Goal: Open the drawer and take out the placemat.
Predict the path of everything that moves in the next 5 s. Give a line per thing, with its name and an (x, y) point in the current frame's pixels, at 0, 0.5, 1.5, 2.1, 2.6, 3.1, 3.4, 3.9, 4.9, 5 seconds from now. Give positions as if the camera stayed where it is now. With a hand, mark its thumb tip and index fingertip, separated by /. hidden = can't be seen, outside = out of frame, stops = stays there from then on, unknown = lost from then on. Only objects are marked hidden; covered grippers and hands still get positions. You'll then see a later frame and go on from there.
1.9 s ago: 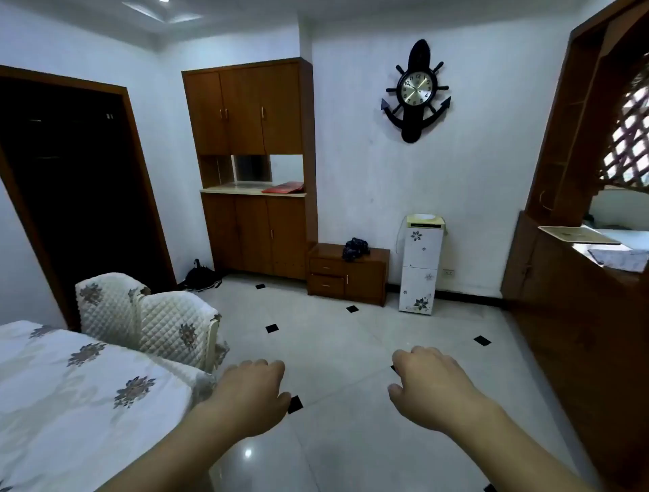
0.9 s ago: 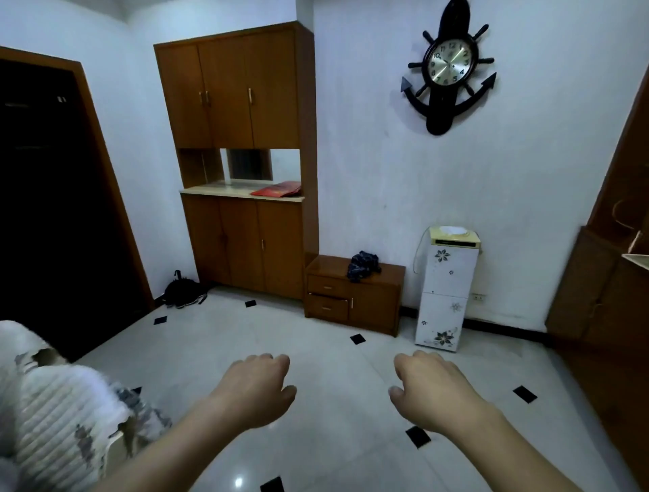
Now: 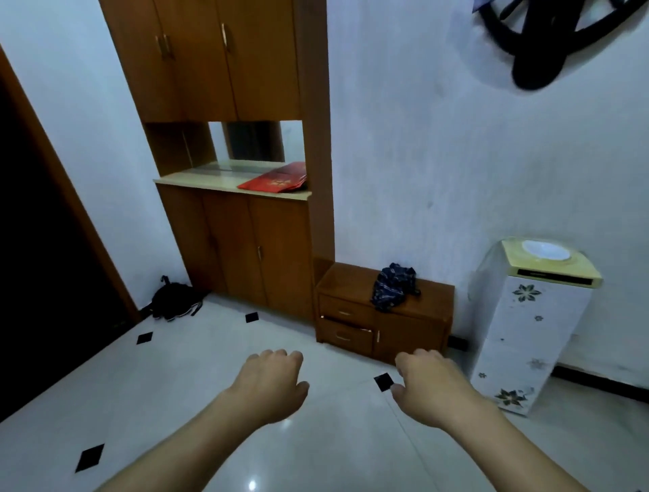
wooden drawer with brass handle: (346, 336) (346, 336) (346, 336) (343, 325) (337, 325) (336, 317) (333, 310) stops
left hand: (308, 377)/(294, 368) (298, 276)/(292, 273) (335, 305)/(334, 302) (330, 326)/(332, 320) (319, 343)/(320, 338) (321, 346)/(319, 343) (325, 343)/(320, 342) (322, 344)/(318, 344) (330, 351)/(329, 350) (329, 350)/(328, 349)
right hand: (390, 378)/(399, 373) (340, 279)/(345, 277) (350, 305)/(353, 307) (347, 331)/(354, 323) (340, 347)/(346, 345) (343, 346)/(348, 347) (345, 343)/(349, 351) (351, 338)/(355, 350) (347, 341)/(346, 343) (345, 339)/(345, 343)

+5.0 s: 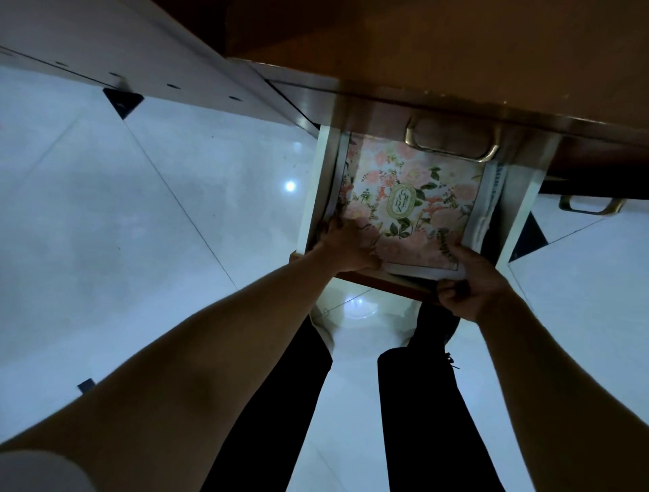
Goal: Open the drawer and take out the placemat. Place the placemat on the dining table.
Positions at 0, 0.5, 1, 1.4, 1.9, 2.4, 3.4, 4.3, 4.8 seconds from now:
pink floral placemat: (403, 203) (407, 196) (416, 186) (406, 202) (405, 202) (398, 218) hidden hidden hidden
left hand: (382, 268)/(371, 233) (347, 249)/(347, 260) (337, 196)/(333, 200) (350, 217)/(335, 225) (355, 232)/(332, 222) (327, 232)/(327, 235) unknown
right hand: (438, 240)/(438, 250) (461, 223)/(449, 223) (490, 214)/(474, 217) (436, 255)/(445, 262) (434, 242)/(442, 257) (453, 267)/(454, 278) unknown

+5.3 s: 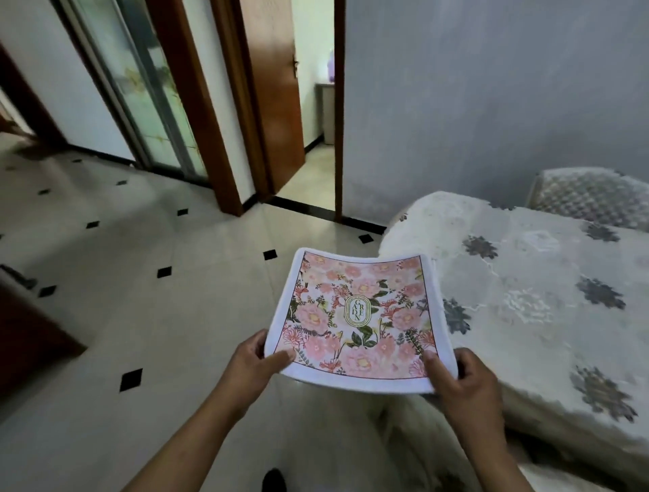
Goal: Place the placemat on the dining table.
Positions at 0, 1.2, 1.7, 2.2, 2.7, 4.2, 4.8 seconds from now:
pink floral placemat: (358, 314) (361, 176) (420, 172) (455, 197) (441, 219) (440, 193) (401, 234)
left hand: (293, 355)/(293, 338) (326, 183)/(328, 180) (390, 168)/(395, 166) (431, 183)/(434, 183) (420, 202)/(424, 202) (425, 179)/(421, 177) (398, 213)/(394, 207)
right hand: (427, 356)/(440, 374) (386, 200)/(389, 209) (420, 197)/(414, 204) (436, 221)/(426, 226) (412, 231)/(403, 233) (414, 219)/(407, 221) (355, 267)/(347, 264)

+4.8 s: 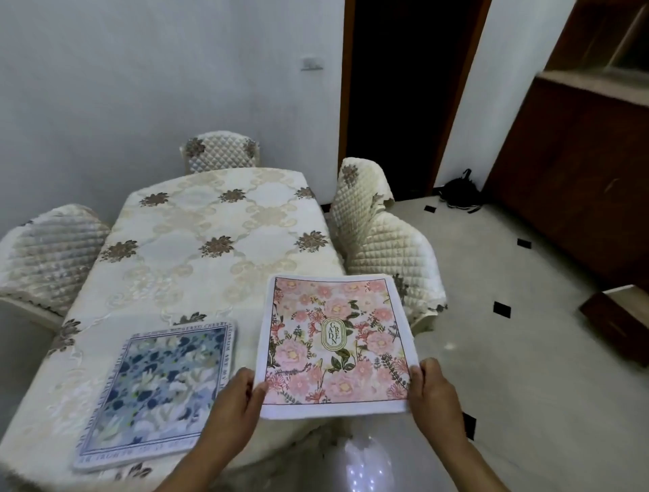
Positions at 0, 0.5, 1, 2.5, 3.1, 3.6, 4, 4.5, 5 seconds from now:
pink floral placemat: (334, 337) (379, 282) (355, 231) (299, 296) (301, 297) (301, 306) (301, 305) (304, 294) (299, 293)
left hand: (265, 382)/(252, 399) (344, 334)/(343, 345) (337, 270)/(339, 275) (335, 292)/(318, 302) (304, 288)/(284, 297) (275, 297)/(255, 304) (287, 310)/(263, 320) (342, 298)/(323, 315) (352, 299)/(354, 307)
right hand: (415, 369)/(421, 380) (448, 283)/(453, 288) (408, 220)/(412, 225) (327, 289)/(308, 288) (294, 278)/(276, 278) (272, 296)/(251, 298) (278, 267)/(259, 268) (330, 262)/(310, 260) (337, 267)/(326, 267)

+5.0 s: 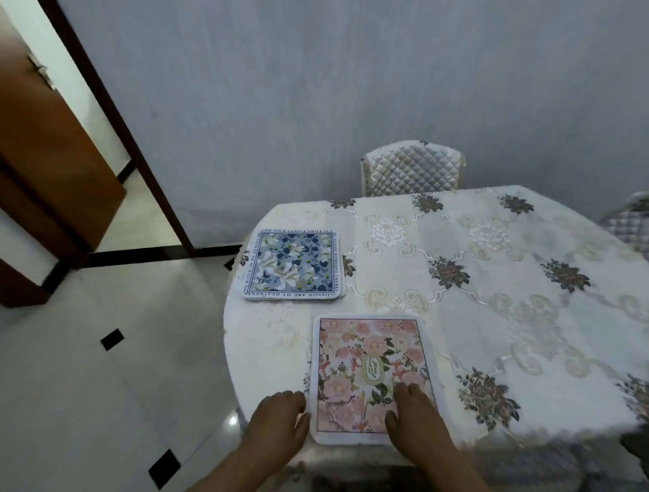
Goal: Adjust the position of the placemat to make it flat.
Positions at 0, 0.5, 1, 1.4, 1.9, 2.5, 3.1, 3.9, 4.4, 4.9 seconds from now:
blue floral placemat: (294, 263) (294, 263) (294, 263) (294, 263) (294, 263) (289, 262) (289, 257) (265, 286) (157, 478) outside
left hand: (308, 413)/(301, 417) (102, 404)/(92, 405) (129, 323)/(129, 314) (141, 270)/(142, 264) (195, 225)/(200, 222) (267, 231)/(276, 223) (271, 226)/(277, 224) (262, 241)/(266, 240) (191, 373)/(194, 370) outside
right hand: (387, 410)/(391, 395) (197, 398)/(210, 388) (208, 324)/(218, 320) (205, 274)/(211, 271) (228, 262)/(242, 259) (270, 280)/(281, 289) (262, 272)/(262, 277) (212, 303)/(205, 303) outside outside

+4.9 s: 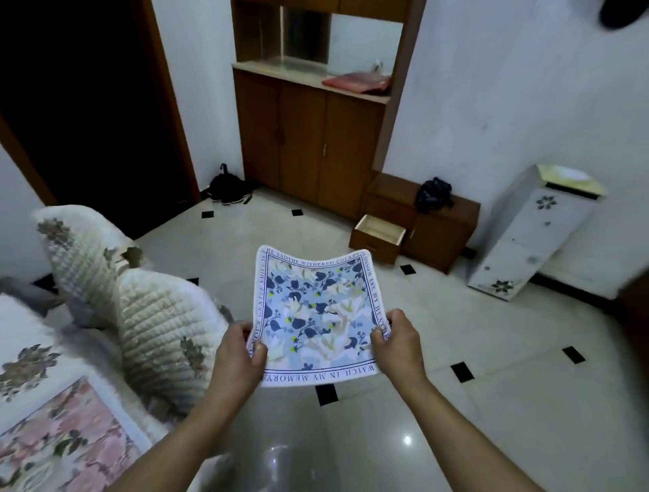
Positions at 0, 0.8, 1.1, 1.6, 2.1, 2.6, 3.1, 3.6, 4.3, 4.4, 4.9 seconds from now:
blue floral placemat: (316, 317) (263, 214) (228, 200) (177, 169) (76, 193) outside outside outside outside outside outside
left hand: (256, 343)/(254, 330) (240, 227)/(234, 220) (208, 212)/(202, 207) (158, 177)/(152, 172) (94, 193)/(86, 190) (39, 246)/(31, 243) outside outside outside outside outside
right hand: (379, 330)/(384, 327) (309, 199)/(311, 196) (268, 179)/(270, 177) (212, 148)/(211, 145) (100, 158)/(97, 155) (6, 202)/(3, 200) outside outside outside outside outside

